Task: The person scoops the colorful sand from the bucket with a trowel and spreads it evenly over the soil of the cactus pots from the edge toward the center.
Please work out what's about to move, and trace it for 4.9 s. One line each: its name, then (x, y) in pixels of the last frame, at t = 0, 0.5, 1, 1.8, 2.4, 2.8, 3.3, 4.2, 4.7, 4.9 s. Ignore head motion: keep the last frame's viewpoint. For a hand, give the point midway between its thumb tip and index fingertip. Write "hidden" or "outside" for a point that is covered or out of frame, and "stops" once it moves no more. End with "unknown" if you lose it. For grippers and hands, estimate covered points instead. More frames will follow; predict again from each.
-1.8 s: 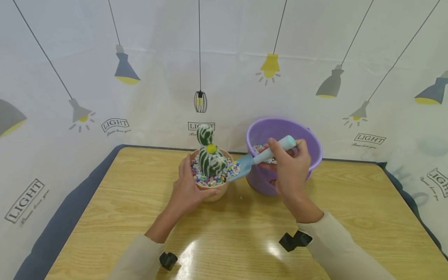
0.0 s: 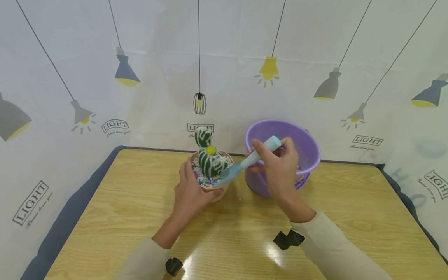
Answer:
light blue trowel: (245, 164) (245, 163) (244, 164) (279, 140) (294, 126) (296, 128) (293, 130) (282, 134) (280, 138) (279, 141)
right hand: (260, 144) (262, 142) (261, 142) (300, 118) (313, 103) (312, 106) (306, 109) (290, 117) (287, 122) (286, 122)

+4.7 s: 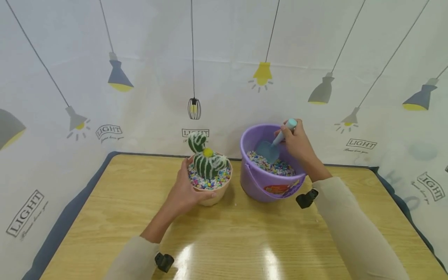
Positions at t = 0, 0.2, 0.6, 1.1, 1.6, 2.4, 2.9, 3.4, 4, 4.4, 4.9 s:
light blue trowel: (275, 142) (275, 145) (279, 147) (280, 151) (280, 153) (280, 149) (281, 145) (282, 142) (283, 141) (286, 138) (292, 140)
right hand: (282, 126) (281, 126) (281, 127) (284, 129) (285, 129) (291, 129) (297, 126) (301, 124) (303, 122) (306, 122) (315, 123)

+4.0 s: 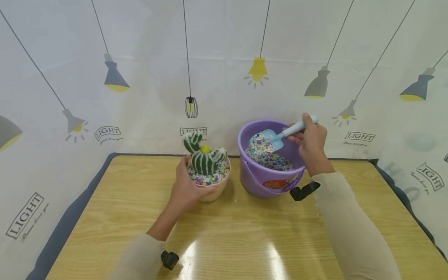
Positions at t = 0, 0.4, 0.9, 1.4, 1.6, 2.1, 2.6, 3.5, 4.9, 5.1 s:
light blue trowel: (281, 136) (284, 133) (289, 135) (291, 146) (290, 150) (284, 161) (277, 169) (256, 172) (254, 164) (252, 165)
right hand: (300, 117) (303, 116) (312, 117) (317, 128) (317, 133) (310, 143) (303, 151) (281, 156) (279, 147) (278, 147)

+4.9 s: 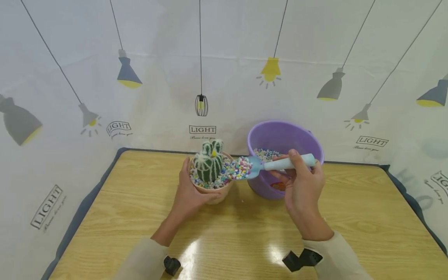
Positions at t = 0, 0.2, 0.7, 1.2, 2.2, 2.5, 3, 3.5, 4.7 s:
light blue trowel: (265, 166) (263, 166) (262, 164) (259, 164) (260, 153) (258, 151) (258, 152) (256, 154) (295, 114)
potted cactus: (211, 173) (209, 172) (209, 171) (210, 172) (209, 171) (209, 173) (209, 172) (209, 171) (212, 163)
left hand: (206, 173) (208, 171) (203, 171) (206, 173) (205, 171) (203, 172) (207, 171) (209, 168) (209, 162)
right hand: (291, 150) (290, 149) (289, 149) (286, 149) (283, 140) (281, 137) (280, 137) (277, 139) (314, 91)

